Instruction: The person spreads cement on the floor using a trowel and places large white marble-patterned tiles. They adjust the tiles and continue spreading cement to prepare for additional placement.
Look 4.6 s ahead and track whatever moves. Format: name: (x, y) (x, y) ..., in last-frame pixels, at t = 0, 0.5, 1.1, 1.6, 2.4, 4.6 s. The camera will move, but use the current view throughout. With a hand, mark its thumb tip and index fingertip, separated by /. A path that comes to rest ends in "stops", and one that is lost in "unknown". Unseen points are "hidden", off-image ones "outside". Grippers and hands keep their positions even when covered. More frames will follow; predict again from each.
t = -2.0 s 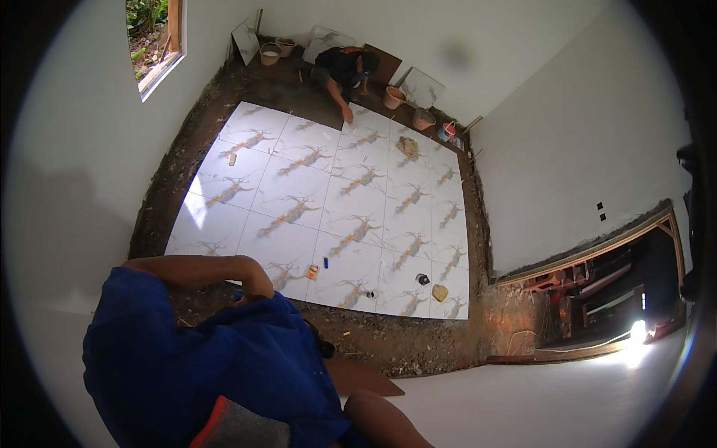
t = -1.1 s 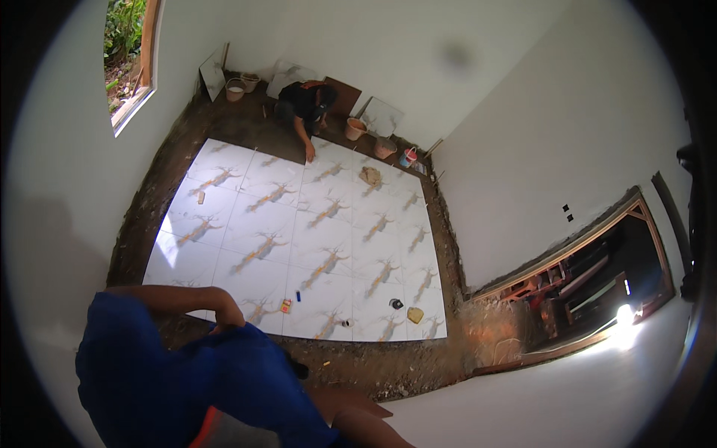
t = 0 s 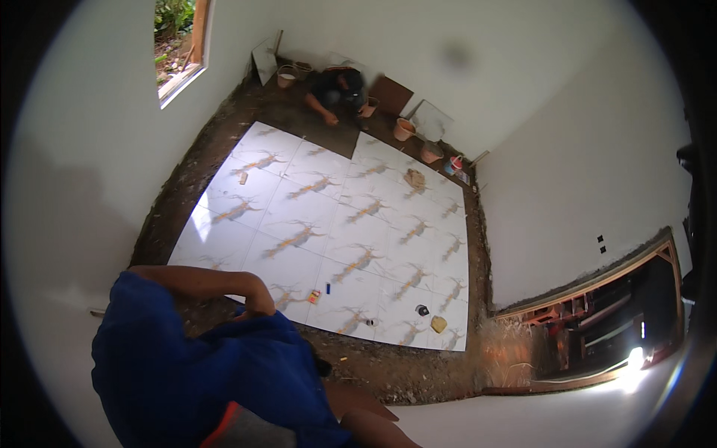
left hand: (240, 324)/(249, 326) (236, 326)/(243, 328) (234, 328)/(239, 329) (234, 330)/(236, 330) (247, 321)/(241, 322) (306, 264)/(314, 269)
right hand: (382, 390)/(363, 392) (356, 380)/(345, 385) (344, 382)/(336, 388) (334, 384)/(328, 388) (353, 405)/(348, 407) unknown

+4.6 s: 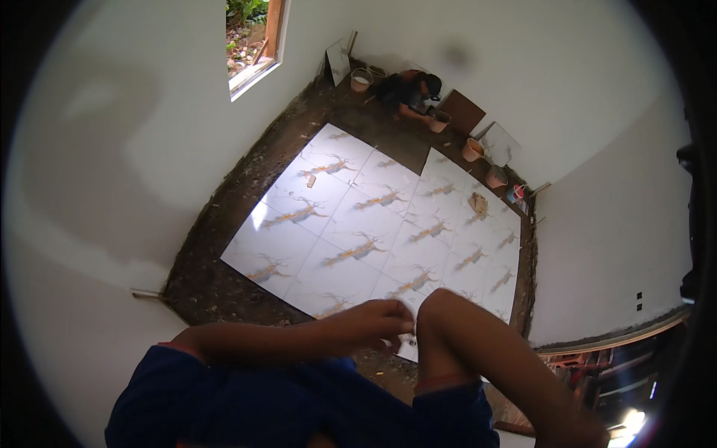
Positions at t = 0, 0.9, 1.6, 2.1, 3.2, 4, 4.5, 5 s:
steel trowel with wooden handle: hidden hidden hidden hidden hidden (264, 146) (271, 148) (269, 161)
left hand: (404, 326)/(406, 327) (186, 332)/(189, 336) (167, 246)/(166, 247) (189, 216)/(186, 220) (249, 211)/(254, 209) (250, 166)/(251, 172) (268, 162)/(268, 155) (259, 171)/(262, 167)

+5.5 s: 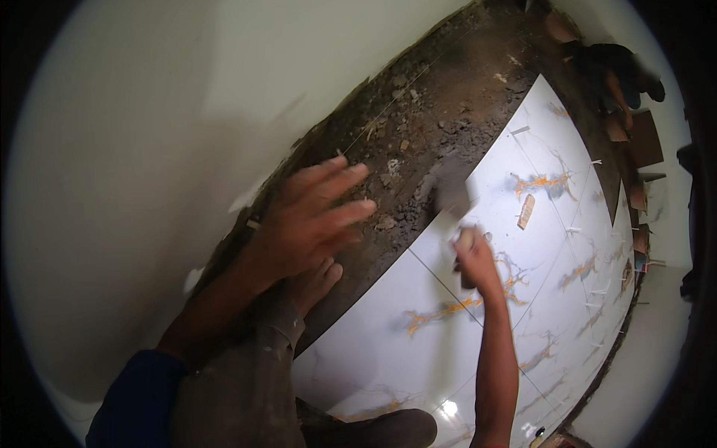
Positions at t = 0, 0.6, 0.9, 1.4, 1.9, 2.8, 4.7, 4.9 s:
steel trowel with wooden handle: (457, 213) (489, 143) (413, 166) (450, 183) (468, 169) (412, 224) (373, 269) (381, 256)
left hand: (349, 236)/(360, 210) (270, 212)/(269, 199) (278, 209)/(277, 194) (279, 214)/(278, 198) (290, 213)/(284, 196) (254, 227)/(253, 217) unknown
right hand: (451, 242)/(459, 239) (469, 156)/(486, 154) (403, 191)/(426, 182) (423, 196)/(443, 195) (438, 188)/(458, 184) (387, 236)/(412, 227) (341, 284)/(366, 276) (357, 269)/(380, 260)

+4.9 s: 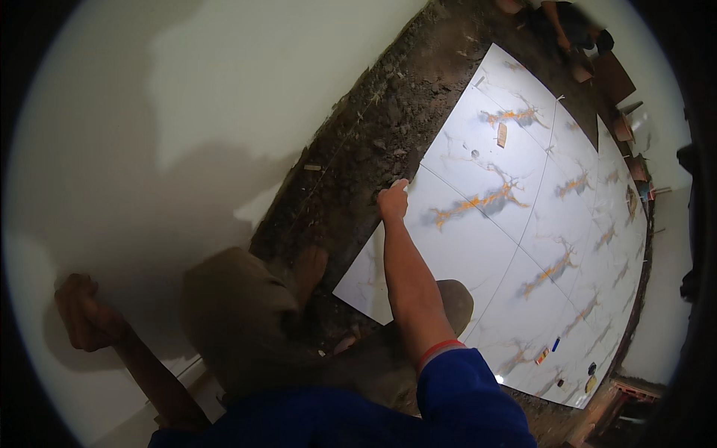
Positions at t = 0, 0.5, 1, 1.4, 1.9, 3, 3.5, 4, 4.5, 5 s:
steel trowel with wooden handle: (402, 177) (392, 189) (391, 192) (377, 222) (382, 213) (359, 253) (330, 280) (344, 274) (321, 292) (347, 250)
left hand: (77, 297)/(86, 281) (72, 306)/(76, 278) (105, 243)/(174, 248) (281, 67)/(299, 101) (314, 159)/(315, 136) (309, 184)/(312, 144) (307, 178)/(311, 142) (307, 192)/(313, 150) (306, 189)/(314, 147) (299, 191)/(306, 149)
right hand: (387, 190)/(402, 183) (378, 206)/(395, 197) (372, 206)/(392, 196) (353, 239)/(373, 232) (370, 216)/(390, 207) (343, 261)/(362, 262) (310, 292)/(327, 293) (322, 286)/(337, 290) (300, 300)/(315, 301) (341, 238)/(353, 244)

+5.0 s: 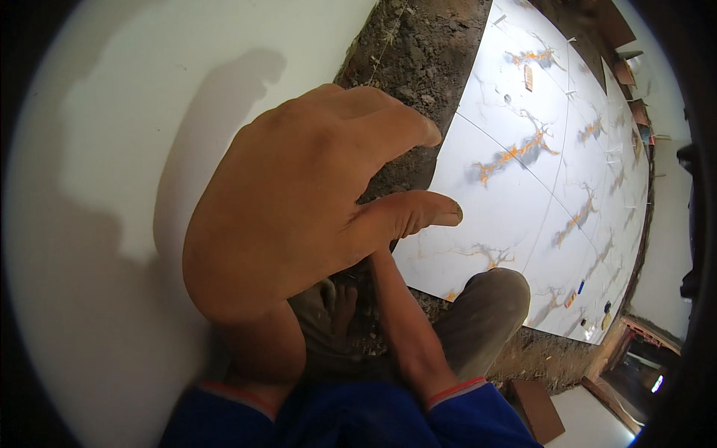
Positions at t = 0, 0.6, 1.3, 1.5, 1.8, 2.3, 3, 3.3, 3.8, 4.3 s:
steel trowel with wooden handle: (385, 220) (410, 157) (401, 78) (417, 56) (422, 62) (421, 94) (396, 93) (400, 103) (425, 154) (401, 190)
left hand: (414, 213)/(413, 135) (364, 90)/(367, 60) (305, 177)/(307, 88) (300, 67)/(293, 54) (318, 69)/(310, 81) (326, 24)/(324, 32) (337, 41)/(349, 58) (364, 49)/(376, 38) (435, 128)/(412, 80) (370, 47)/(376, 57)
right hand: (373, 206)/(386, 210) (389, 168)/(410, 161) (397, 85)/(410, 86) (418, 63)/(430, 70) (423, 66)/(424, 84) (419, 102)/(428, 108) (381, 116)/(397, 106) (385, 127)/(401, 124) (389, 163)/(406, 159) (383, 203)/(399, 210)

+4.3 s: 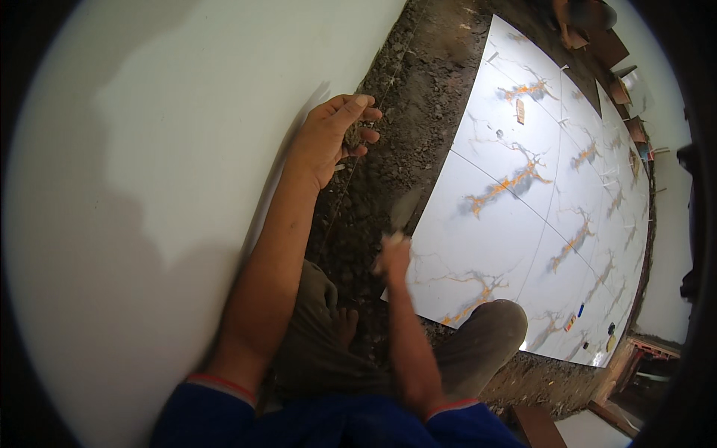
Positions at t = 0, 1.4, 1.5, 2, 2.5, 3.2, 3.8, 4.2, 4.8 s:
steel trowel with wooden handle: (400, 222) (382, 226) (383, 219) (409, 139) (408, 133) (369, 198) (400, 168) (383, 189) (402, 146)
small grey lump of rubble: (355, 132) hidden hidden (333, 116) (327, 116) (323, 115) (330, 112) (134, 220) (175, 271)
left hand: (367, 100)/(373, 107) (392, 110)/(391, 110) (394, 114)/(391, 113) (376, 110)/(370, 109) (366, 103)/(361, 102) (370, 102)/(366, 99) (374, 113)/(363, 85) (166, 191)/(123, 140) (189, 239)/(170, 209)
right hand: (383, 233)/(398, 240) (393, 248)/(392, 240) (386, 245)/(388, 237) (414, 156)/(416, 151) (414, 151)/(419, 149) (380, 208)/(388, 204) (400, 189)/(405, 188) (373, 214)/(379, 211) (389, 178)/(402, 171)

